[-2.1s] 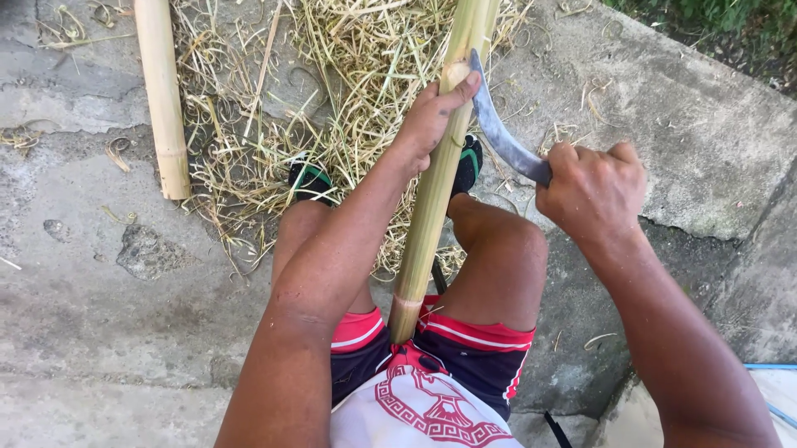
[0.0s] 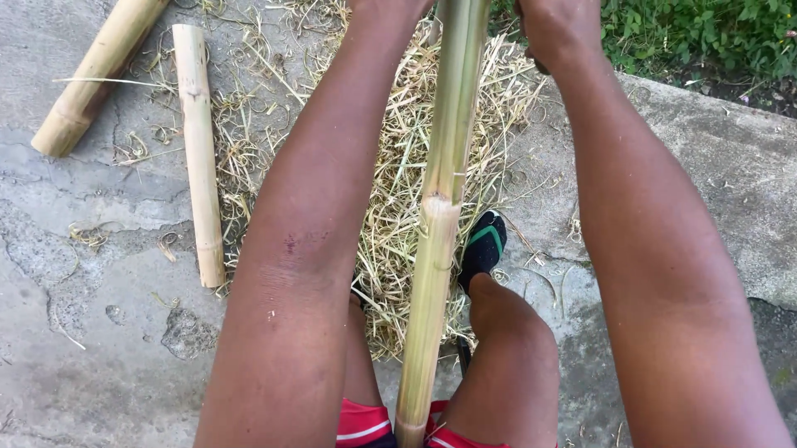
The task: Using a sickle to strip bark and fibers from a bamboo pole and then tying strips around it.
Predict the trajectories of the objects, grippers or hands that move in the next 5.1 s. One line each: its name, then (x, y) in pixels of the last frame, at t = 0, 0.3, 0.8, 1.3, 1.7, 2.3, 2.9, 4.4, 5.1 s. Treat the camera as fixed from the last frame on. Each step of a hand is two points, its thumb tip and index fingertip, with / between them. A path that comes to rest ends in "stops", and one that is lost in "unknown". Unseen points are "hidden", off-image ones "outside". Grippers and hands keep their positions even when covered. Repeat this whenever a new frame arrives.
sickle with black handle: hidden hidden hidden (482, 33) (468, 70) (468, 113) (458, 176) hidden (470, 5)
right hand: outside/(519, 12) outside/(523, 14) (518, 1)/(521, 17) unknown

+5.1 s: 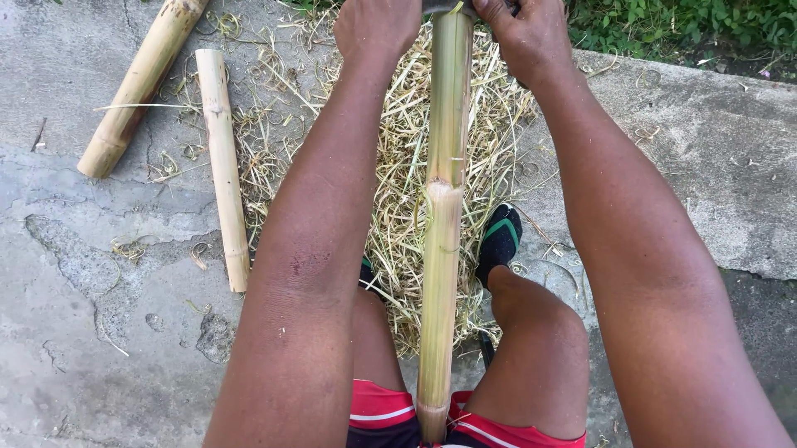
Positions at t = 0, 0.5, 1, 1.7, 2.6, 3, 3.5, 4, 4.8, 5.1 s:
long bamboo pole: (445, 195) (445, 195) (445, 195) (445, 195) (445, 195) (445, 195) (445, 195) (445, 195) (452, 214) (452, 203)
sickle with black handle: (466, 5) (463, 19) (461, 57) (459, 101) (454, 171) (454, 175) (451, 190) (466, 244) (537, 197) (516, 143)
left hand: outside/(395, 13) outside/(401, 32) (401, 41)/(403, 75) (403, 86)/(398, 112) (403, 153)/(397, 179) (407, 154)/(404, 181) (394, 173)/(394, 197) (394, 224)/(366, 189) (480, 222)/(453, 192) (432, 147)/(393, 103)
right hand: outside (473, 15)/(487, 39) (469, 57)/(494, 89) (468, 104)/(488, 129) (461, 181)/(479, 198) (463, 181)/(474, 200) (463, 200)/(473, 214) (479, 259)/(477, 275) (551, 220)/(519, 238) (541, 160)/(530, 188)

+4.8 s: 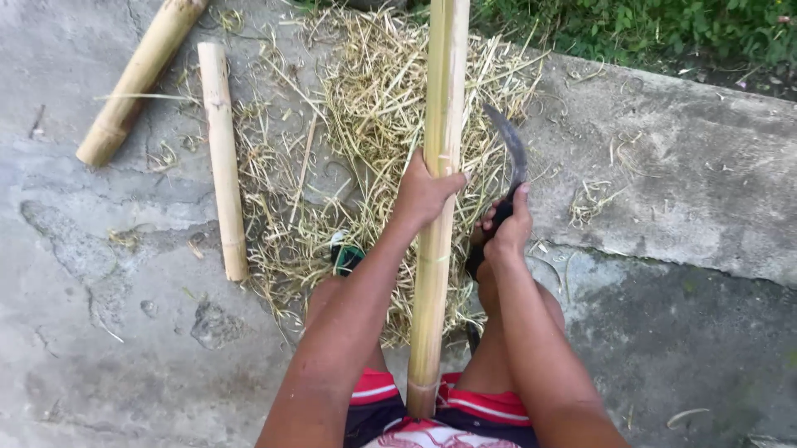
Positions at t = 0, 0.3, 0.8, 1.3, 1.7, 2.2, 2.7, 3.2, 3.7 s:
sickle with black handle: (518, 165) (499, 107) outside outside outside outside (462, 44) (459, 74) (459, 101)
left hand: (466, 177)/(442, 153) (425, 95)/(392, 60) outside outside outside outside/(421, 12) (418, 32)/(419, 60) (417, 59)/(417, 88) (418, 87)/(417, 112)
right hand: (530, 186)/(501, 204) (520, 120)/(511, 151) outside/(506, 3) outside outside outside/(501, 24) (466, 45)/(494, 76) (462, 76)/(493, 105) (461, 104)/(487, 130)

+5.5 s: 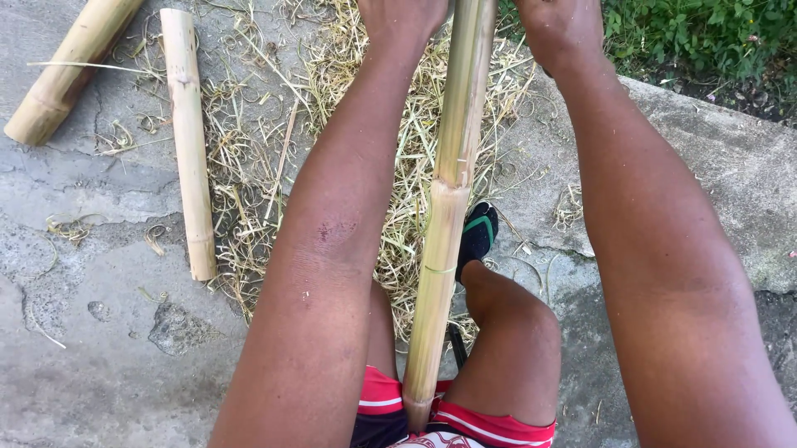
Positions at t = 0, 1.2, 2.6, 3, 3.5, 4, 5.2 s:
sickle with black handle: hidden (472, 97) (462, 170) (452, 230) (479, 30) hidden (467, 85)
left hand: outside (416, 74)/(415, 104) (418, 145)/(410, 178) (401, 197)/(400, 230) outside/(415, 39) outside (411, 63)/(407, 95)
right hand: outside (482, 103)/(503, 135) (471, 186)/(487, 208) (462, 236)/(480, 253) (494, 28)/(514, 65) outside (480, 91)/(500, 123)

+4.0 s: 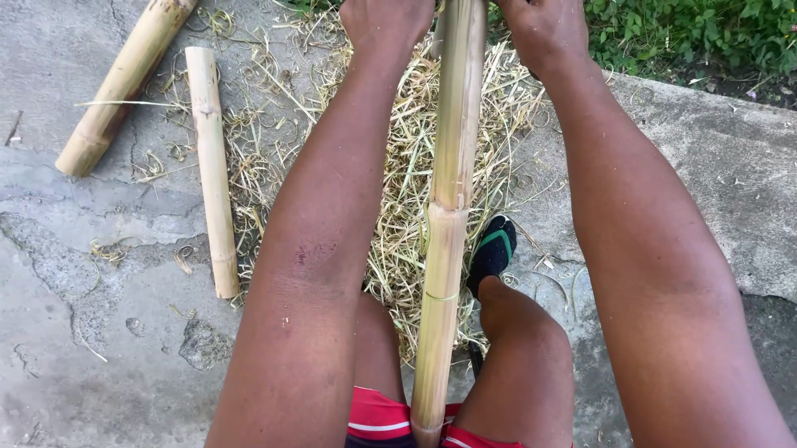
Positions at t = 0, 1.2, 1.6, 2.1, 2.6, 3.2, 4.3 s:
sickle with black handle: hidden (466, 101) (464, 153) (454, 263) (464, 78) outside (468, 38)
left hand: outside (408, 82)/(407, 113) (409, 131)/(407, 160) (410, 238)/(405, 269) (409, 57)/(406, 93) outside (408, 20)/(408, 56)
right hand: outside (476, 106)/(503, 136) (475, 161)/(501, 187) (468, 258)/(480, 267) (475, 78)/(505, 109) outside (481, 37)/(499, 74)

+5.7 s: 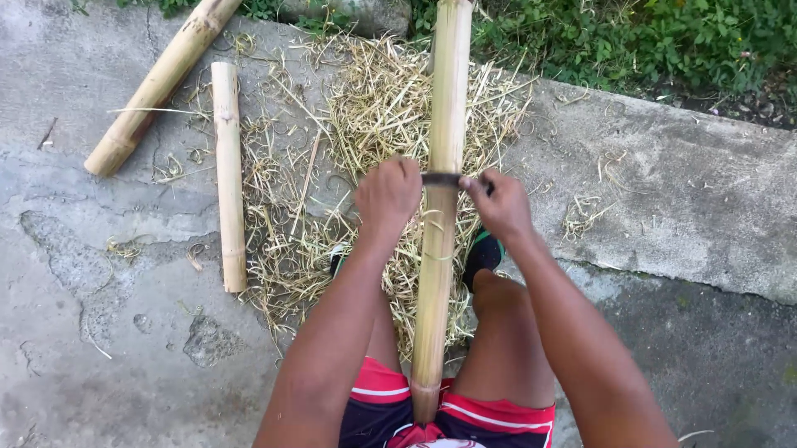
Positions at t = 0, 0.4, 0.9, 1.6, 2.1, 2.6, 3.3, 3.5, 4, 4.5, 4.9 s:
long bamboo pole: (441, 193) (441, 193) (441, 193) (441, 193) (441, 193) (441, 193) (441, 193) (441, 193) (441, 193) (427, 194) (428, 209)
sickle with black handle: (451, 179) (446, 48) outside outside (447, 28) (448, 59) (444, 122) (440, 159) (457, 242) (509, 201) (511, 203)
left hand: (404, 157)/(405, 188) (396, 34)/(399, 64) outside outside (397, 5)/(395, 43) (398, 41)/(398, 73) (397, 106)/(396, 135) (400, 142)/(393, 171) (409, 242)/(387, 215) (458, 268)/(426, 250) (456, 279)/(443, 253)
right hand: (461, 181)/(482, 201) (457, 45)/(484, 74) outside outside/(464, 26) (457, 26)/(464, 52) (456, 58)/(465, 87) (452, 121)/(465, 148) (451, 162)/(461, 180) (479, 248)/(472, 264) (518, 216)/(494, 234) (517, 219)/(494, 236)

